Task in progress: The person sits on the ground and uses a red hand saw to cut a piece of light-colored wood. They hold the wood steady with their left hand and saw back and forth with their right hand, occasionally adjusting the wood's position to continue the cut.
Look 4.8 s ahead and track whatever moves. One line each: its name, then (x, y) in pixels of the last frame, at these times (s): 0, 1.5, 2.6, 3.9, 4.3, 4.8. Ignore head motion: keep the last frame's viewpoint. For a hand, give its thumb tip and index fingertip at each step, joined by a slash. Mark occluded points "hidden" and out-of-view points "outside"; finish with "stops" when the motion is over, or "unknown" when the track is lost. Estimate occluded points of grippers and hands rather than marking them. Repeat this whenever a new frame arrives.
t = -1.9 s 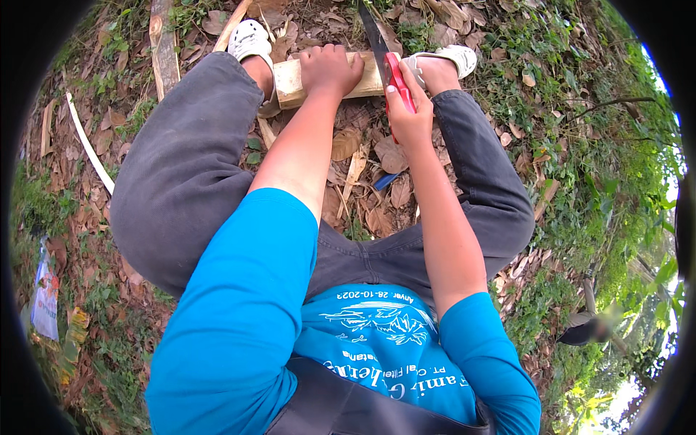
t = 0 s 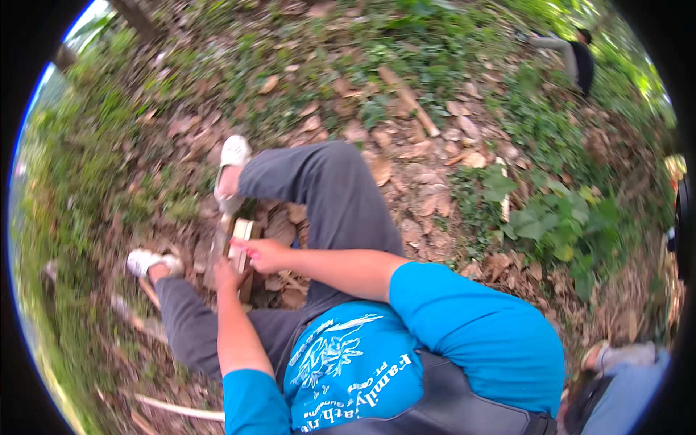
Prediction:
red-handled hand saw: (239, 254) (219, 214) (229, 239) (221, 236) stops
light-colored wood block: (238, 259) (216, 251) (213, 254) (215, 246) (215, 244) (212, 241)
left hand: (253, 271)/(223, 248) (229, 260)/(206, 246) (229, 263)/(201, 251) (227, 251)/(200, 243) (218, 250)/(199, 242) (200, 236)/(201, 240)
right hand: (253, 264)/(230, 244) (251, 233)/(240, 206) (258, 259)/(244, 236) (250, 253)/(240, 231) (253, 253)/(239, 232) (247, 254)/(238, 235)

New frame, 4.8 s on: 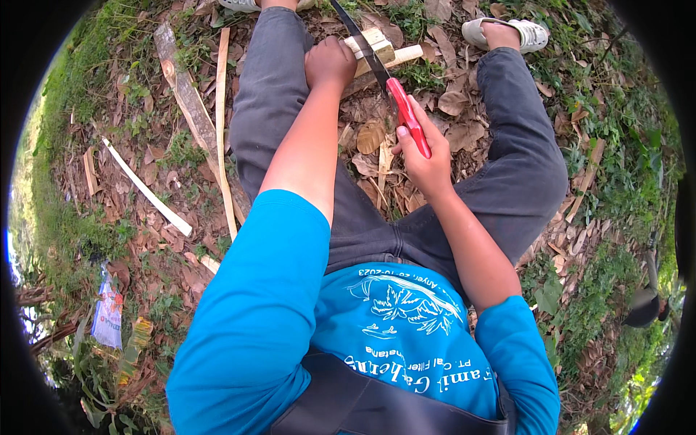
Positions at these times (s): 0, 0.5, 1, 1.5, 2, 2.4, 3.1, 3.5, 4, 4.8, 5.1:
red-handled hand saw: (384, 78) (398, 71) (408, 90) (435, 120) (420, 109) (419, 116) (388, 71) (435, 141) (383, 60) (383, 60) (405, 102)
light-colored wood block: (348, 59) (354, 59) (358, 57) (357, 58) (358, 57) (359, 56) (362, 58) (358, 56) (361, 57) (354, 59) (355, 55)
right hand: (400, 131)/(408, 100) (418, 120)/(429, 85) (429, 145)/(436, 113) (461, 186)/(464, 158) (441, 166)/(444, 137) (440, 176)/(444, 146) (409, 108)/(406, 79) (451, 202)/(455, 169) (397, 102)/(396, 74) (397, 90)/(395, 64) (420, 157)/(421, 122)

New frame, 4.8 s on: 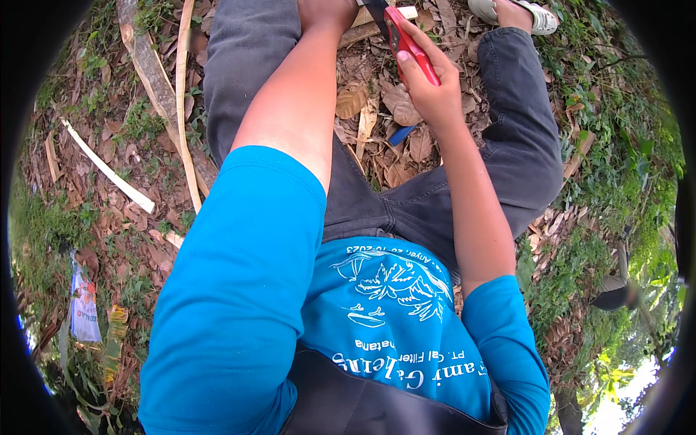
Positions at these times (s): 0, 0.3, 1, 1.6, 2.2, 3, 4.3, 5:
red-handled hand saw: (386, 17) (408, 68) (384, 21) (384, 15) (420, 83) (415, 73) (402, 36) (390, 37)
left hand: outside outside outside outside outside outside outside (344, 2)/outside
right hand: (398, 53)/(400, 24) (418, 132)/(424, 94) (389, 71)/(392, 38) (396, 65)/(395, 31) (431, 151)/(436, 114) (430, 136)/(434, 100) (423, 85)/(419, 52) (391, 89)/(394, 57)

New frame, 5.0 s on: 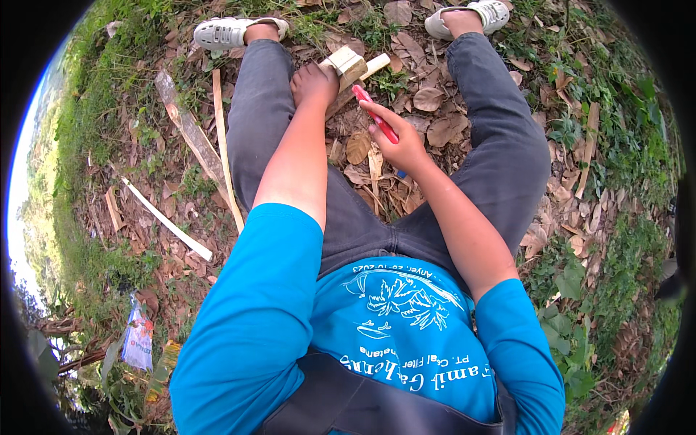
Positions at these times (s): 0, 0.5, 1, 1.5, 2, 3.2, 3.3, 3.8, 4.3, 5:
red-handled hand saw: (355, 88) (357, 88) (352, 88) (342, 69) (339, 68) (381, 114) (352, 91) (353, 85) (395, 109) (386, 107)
left hand: (329, 69)/(312, 69) (341, 90)/(309, 72) (350, 95)/(323, 79) (355, 94)/(329, 76) (352, 99)/(327, 79) (358, 93)/(330, 77) (357, 93)/(330, 77) (357, 92)/(328, 75) (354, 84)/(323, 73) (354, 87)/(325, 72)
right hand: (371, 128)/(363, 102) (378, 128)/(368, 102) (374, 123)/(363, 98) (367, 85)/(353, 66) (357, 89)/(347, 69) (421, 157)/(408, 125) (382, 118)/(371, 93) (375, 121)/(369, 98) (432, 165)/(427, 133) (423, 149)/(415, 122)

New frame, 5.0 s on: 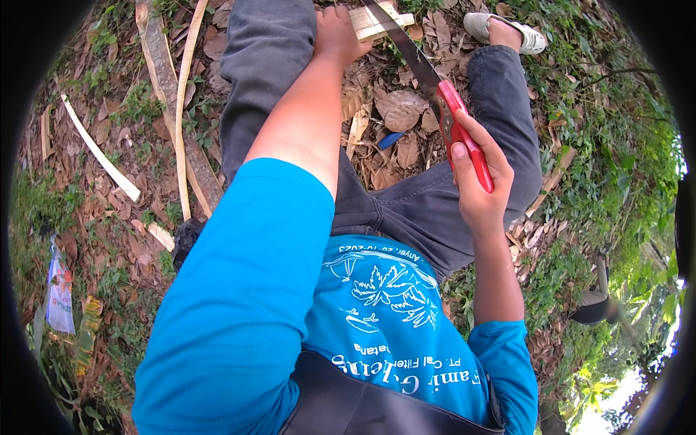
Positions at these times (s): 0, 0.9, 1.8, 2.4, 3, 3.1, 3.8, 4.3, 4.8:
red-handled hand saw: (434, 85) (437, 101) (420, 86) (382, 28) (393, 20) (380, 14) (396, 33) (405, 72) (376, 9)
right hand: (455, 143)/(459, 113) (459, 161)/(461, 130) (438, 142)/(438, 112) (393, 69)/(393, 43) (397, 41)/(396, 19) (390, 35)/(388, 12) (420, 67)/(415, 40) (421, 124)/(424, 95) (386, 39)/(384, 15)

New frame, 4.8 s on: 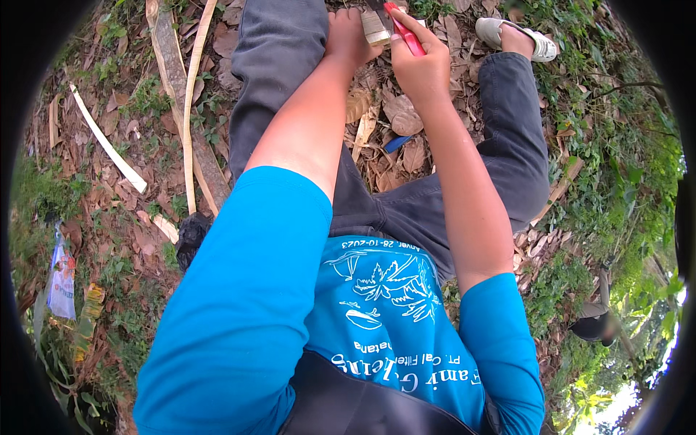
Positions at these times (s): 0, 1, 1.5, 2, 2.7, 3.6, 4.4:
red-handled hand saw: (386, 13) (385, 18) (439, 144) (513, 153) (444, 98) (444, 91) (437, 87)
light-colored wood block: (362, 29) (361, 34) (364, 26) (365, 27) (346, 30) (348, 41) (352, 43)
left hand: (378, 47)/(359, 19) (375, 48)/(357, 19) (374, 44)/(350, 14) (375, 44)/(352, 11) (368, 45)/(336, 16) (357, 61)/(342, 16) (352, 74)/(351, 12)
right hand: (396, 43)/(394, 19) (392, 37)/(391, 14) (447, 196)/(454, 167) (519, 235)/(533, 201) (452, 159)/(459, 132) (445, 152)/(450, 126) (436, 142)/(440, 116)

